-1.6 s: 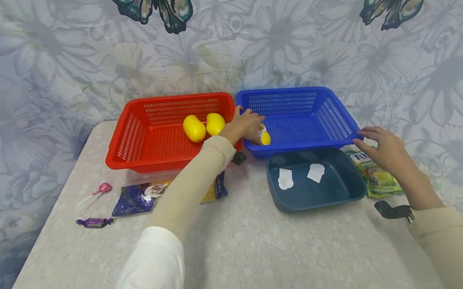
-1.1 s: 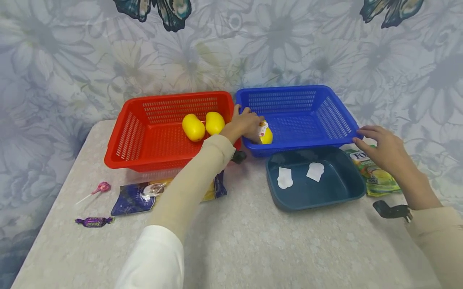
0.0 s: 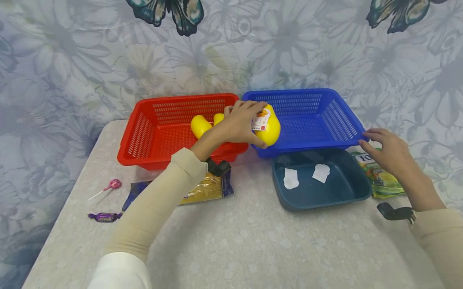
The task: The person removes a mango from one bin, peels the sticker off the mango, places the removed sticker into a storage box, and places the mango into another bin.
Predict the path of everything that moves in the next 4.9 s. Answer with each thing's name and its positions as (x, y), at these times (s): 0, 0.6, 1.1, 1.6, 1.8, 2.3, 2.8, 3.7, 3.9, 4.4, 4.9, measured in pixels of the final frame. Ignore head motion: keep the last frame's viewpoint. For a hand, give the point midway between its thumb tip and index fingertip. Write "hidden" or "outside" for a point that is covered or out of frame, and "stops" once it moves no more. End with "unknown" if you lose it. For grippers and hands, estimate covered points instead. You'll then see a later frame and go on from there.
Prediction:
yellow mango: (268, 126) (251, 146) (243, 165) (235, 189) (232, 195) (231, 208) (229, 218) stops
white fruit sticker with orange print: (261, 120) (242, 142) (232, 161) (225, 186) (222, 191) (221, 205) (219, 214) (219, 217) stops
left hand: (262, 124) (245, 145) (235, 164) (227, 188) (224, 194) (223, 207) (221, 217) stops
right hand: (355, 138) (355, 140) (355, 139) (355, 139) (355, 139) (355, 139) (355, 139) (301, 158) (275, 175) (235, 200) (226, 206)

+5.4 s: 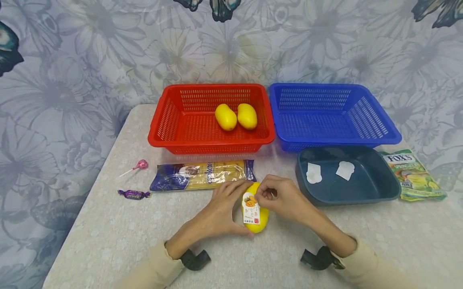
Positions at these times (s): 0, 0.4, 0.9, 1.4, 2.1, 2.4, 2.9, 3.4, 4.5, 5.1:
white fruit sticker with orange print: (251, 209) (273, 191) (320, 173) (332, 179) (349, 188) (349, 188) (349, 188) (349, 188) hidden hidden
right hand: (252, 198) (276, 183) (323, 168) (341, 183) (335, 174) (328, 166) (311, 156) (295, 149) (265, 139) (262, 142)

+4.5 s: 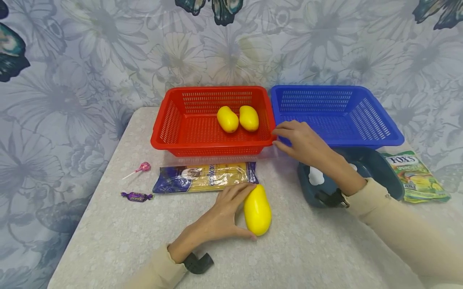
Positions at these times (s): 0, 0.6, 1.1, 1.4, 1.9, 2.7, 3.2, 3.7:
yellow mango: (258, 211) (253, 206) (233, 163) (220, 136) (208, 111) (207, 110) (211, 118) (211, 122)
left hand: (251, 211) (245, 205) (225, 164) (213, 137) (202, 110) (200, 108) (204, 117) (204, 120)

